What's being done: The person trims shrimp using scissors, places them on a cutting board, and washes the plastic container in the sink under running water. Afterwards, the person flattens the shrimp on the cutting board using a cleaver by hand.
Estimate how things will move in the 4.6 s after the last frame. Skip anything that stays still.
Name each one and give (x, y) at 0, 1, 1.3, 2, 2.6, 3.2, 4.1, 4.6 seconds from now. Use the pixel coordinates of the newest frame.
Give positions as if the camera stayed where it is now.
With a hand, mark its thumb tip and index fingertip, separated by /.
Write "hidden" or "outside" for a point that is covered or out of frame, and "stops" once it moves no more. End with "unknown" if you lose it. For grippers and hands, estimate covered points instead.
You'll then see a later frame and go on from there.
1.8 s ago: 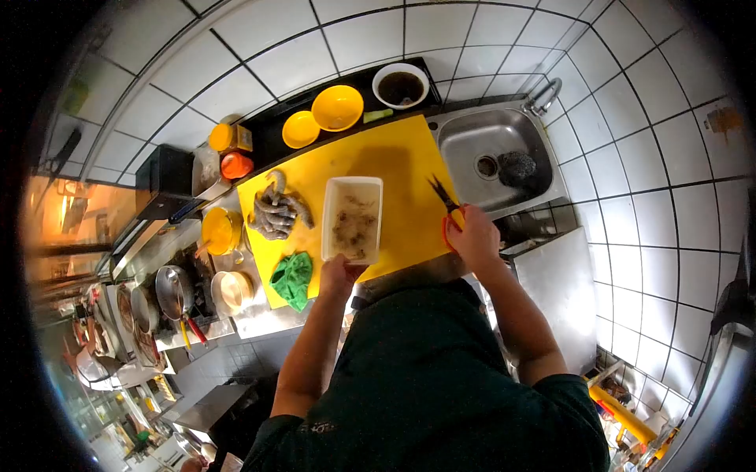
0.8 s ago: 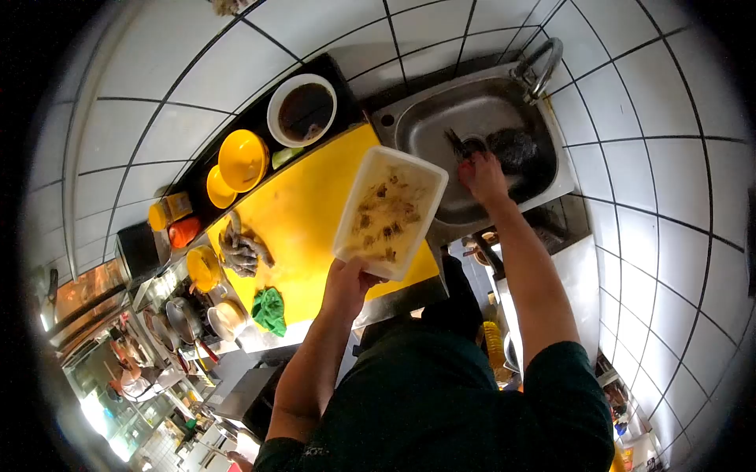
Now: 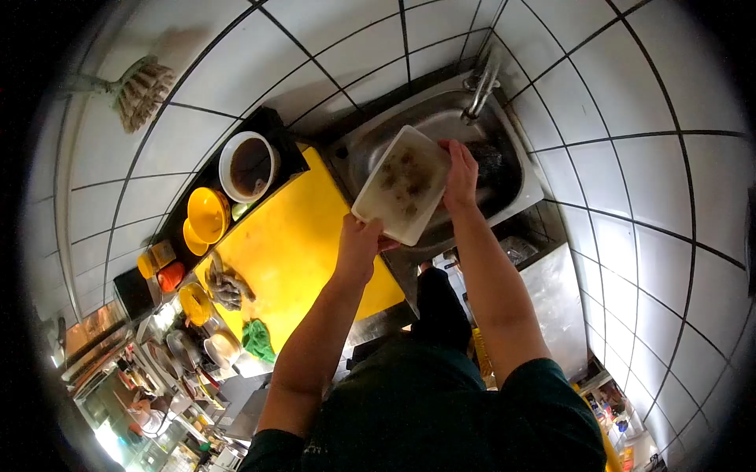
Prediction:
white plastic container: (403, 185) (395, 172) (391, 165) (388, 164) (398, 158) (436, 189) (423, 268) (461, 354)
left hand: (380, 218)/(374, 212) (388, 203)/(354, 192) (385, 196)/(349, 185) (398, 192)/(355, 176) (422, 198)/(373, 174) (457, 224)/(429, 197) (440, 309)/(427, 289) (447, 403)/(437, 396)
right hand: (454, 141)/(441, 143) (451, 141)/(437, 137) (450, 137)/(436, 132) (442, 142)/(428, 135) (436, 142)/(421, 136) (454, 193)/(434, 184) (459, 286)/(430, 262) (492, 329)/(490, 317)

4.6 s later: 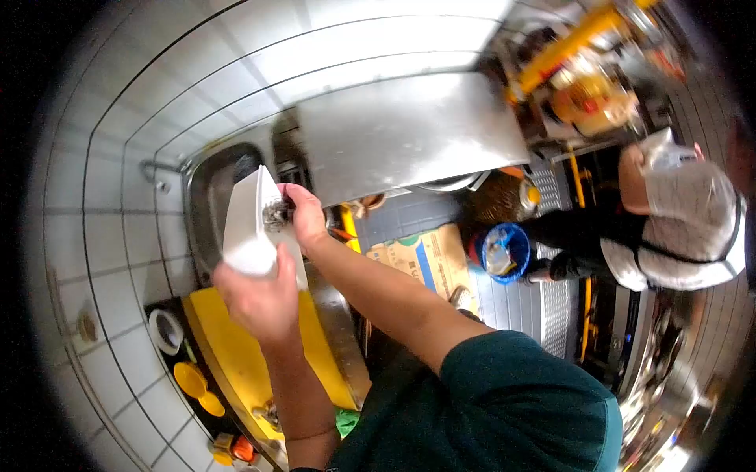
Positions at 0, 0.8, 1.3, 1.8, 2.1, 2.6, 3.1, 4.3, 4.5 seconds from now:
white plastic container: (260, 224) (528, 247) (515, 250) (516, 257) (527, 244) (325, 300) (239, 322) (213, 231) (212, 237)
left hand: (284, 249)/(241, 255) (519, 265)/(525, 250) (503, 272)/(507, 262) (493, 298)/(493, 282) (488, 294)/(475, 278) (312, 331)/(296, 310) (245, 352)/(242, 342) (213, 218)/(208, 227) (213, 216)/(212, 222)
right hand: (293, 188)/(280, 190) (535, 249)/(527, 247) (524, 255)/(516, 251) (534, 257)/(524, 260) (529, 255)/(532, 261) (347, 332)/(351, 320) (216, 230)/(227, 226) (192, 173)/(190, 168) (198, 194)/(204, 194)

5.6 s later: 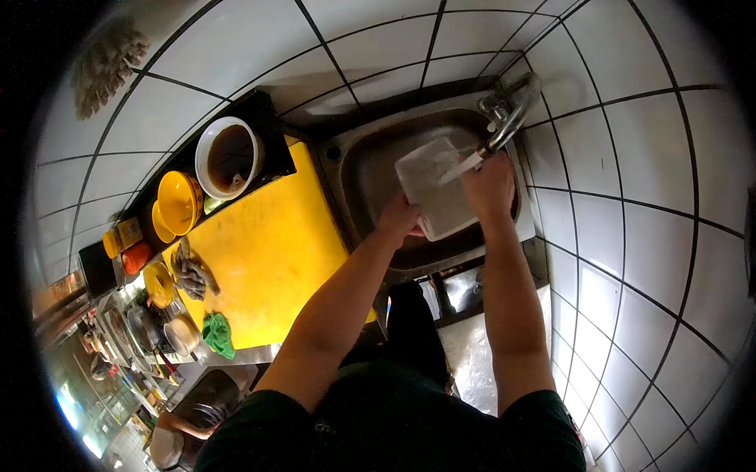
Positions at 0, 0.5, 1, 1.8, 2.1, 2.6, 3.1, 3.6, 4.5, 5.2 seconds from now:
white plastic container: (438, 188) (433, 185) (425, 153) (432, 189) (427, 174) (423, 175) (417, 173) (425, 176) stops
orange-handled scissors: (434, 200) (434, 200) (434, 200) hidden hidden hidden hidden (450, 245) (457, 250) (253, 199)
left hand: (422, 209)/(419, 199) (413, 196)/(406, 186) (418, 197)/(390, 168) (417, 193)/(411, 194) (409, 191)/(395, 187) (405, 216)/(391, 205) (392, 197)/(392, 188) (398, 193)/(398, 189) (383, 234)/(377, 205) (195, 307)/(167, 302)
right hand: (467, 161)/(477, 159) (492, 158)/(483, 161) (479, 141)/(469, 137) (475, 148)/(477, 144) (486, 137)/(501, 118) (472, 192)/(478, 192) (428, 222)/(433, 213) (456, 254)/(465, 262) (457, 269)/(460, 270) (232, 287)/(222, 264)

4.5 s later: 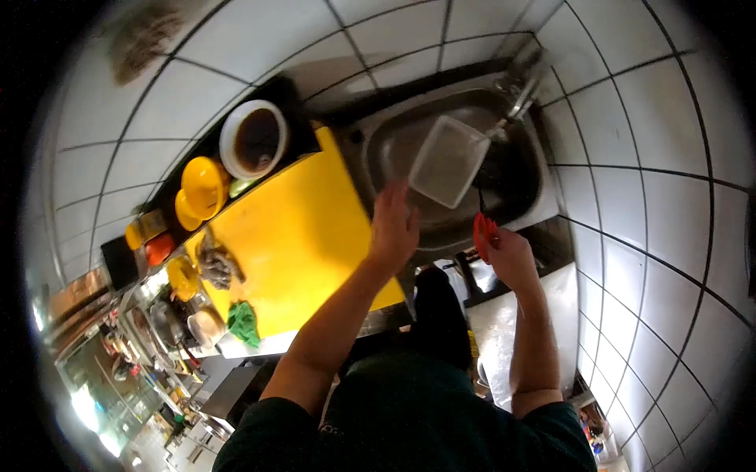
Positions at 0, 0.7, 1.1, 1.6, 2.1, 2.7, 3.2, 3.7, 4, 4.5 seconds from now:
orange-handled scissors: (483, 227) (278, 184) stops
pile of raw shrimp: (217, 261) (217, 261) (215, 254) (258, 256) (294, 269) stops
left hand: (410, 211)/(402, 182) (220, 295)/(192, 291) (212, 266)/(191, 261) (253, 288)/(226, 272) (264, 319)/(235, 301) (260, 317)/(240, 305) (361, 386)/(364, 375) (360, 276)/(357, 269) (359, 263)/(361, 251) (355, 254)/(353, 248)
right hand: (484, 243)/(487, 245) (259, 270)/(249, 247) (203, 268)/(197, 256) (259, 279)/(255, 264) (330, 313)/(324, 292) (484, 366)/(510, 352) (487, 378)/(511, 371) (483, 363)/(500, 355) (416, 304)/(422, 301) (412, 299)/(416, 297)

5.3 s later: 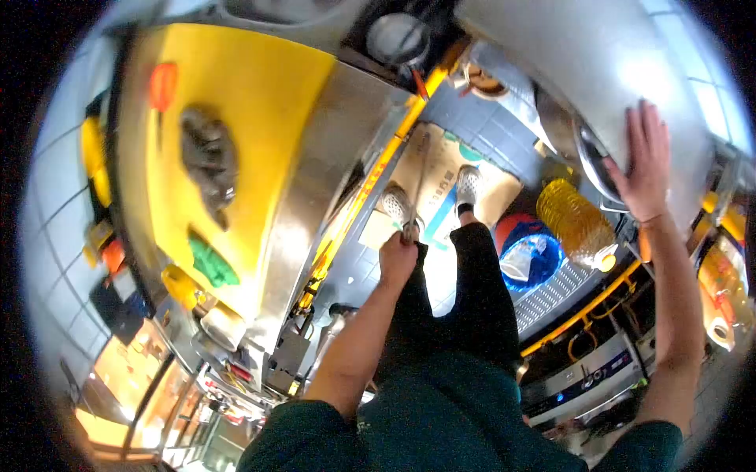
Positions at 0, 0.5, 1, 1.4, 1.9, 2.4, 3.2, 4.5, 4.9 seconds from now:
cleaver with wooden handle: (418, 189) (284, 289) (260, 211) (182, 227) (170, 241) (178, 243) stops
yellow cutting board: (222, 153) (222, 153) (222, 153) (222, 153) (222, 153) (223, 166) (236, 172) stops
left hand: (409, 240)/(406, 238) (324, 380)/(318, 375) (252, 315)/(246, 303) (192, 308)/(183, 304) (180, 285)/(180, 296) (221, 278)/(210, 293) (229, 286)/(199, 303) (273, 237)/(223, 241) (240, 259)/(216, 263)
right hand: (608, 154)/(634, 105) (614, 169)/(642, 113) (595, 152)/(611, 98) (383, 113)/(384, 56) (290, 51)/(300, 16) (286, 59)/(290, 43) (326, 2)/outside outside (240, 192)/(227, 190)

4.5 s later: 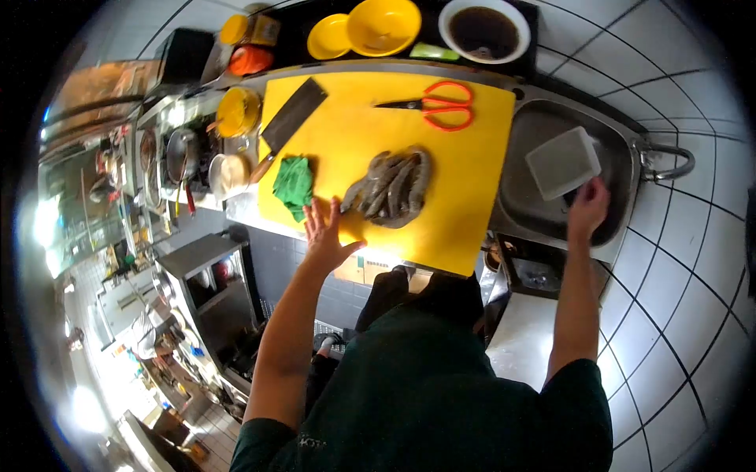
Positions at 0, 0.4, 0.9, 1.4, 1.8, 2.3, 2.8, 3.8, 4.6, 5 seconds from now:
cleaver with wooden handle: (292, 117) (292, 117) (292, 117) (289, 119) (297, 112) (295, 110) (282, 115) (301, 229) (318, 238) (321, 235)
single raw shrimp: hidden hidden hidden hidden hidden hidden hidden (319, 201) (316, 214) (310, 217)
left hand: (364, 245)/(335, 198) (334, 224)/(314, 196) (267, 192)/(264, 188) (253, 177)/(254, 170) (258, 161)/(260, 153) (252, 161)/(256, 158) (243, 164)/(242, 154) (286, 269)/(291, 269) (313, 284)/(298, 264) (314, 283)/(301, 263)
right hand: (582, 183)/(590, 180) (394, 240)/(390, 227) (399, 208)/(407, 195) (414, 285)/(423, 276) (400, 305)/(408, 297) (356, 288)/(363, 274) (436, 307)/(443, 296) (329, 217)/(318, 199) (319, 226)/(313, 204) (312, 240)/(309, 205)

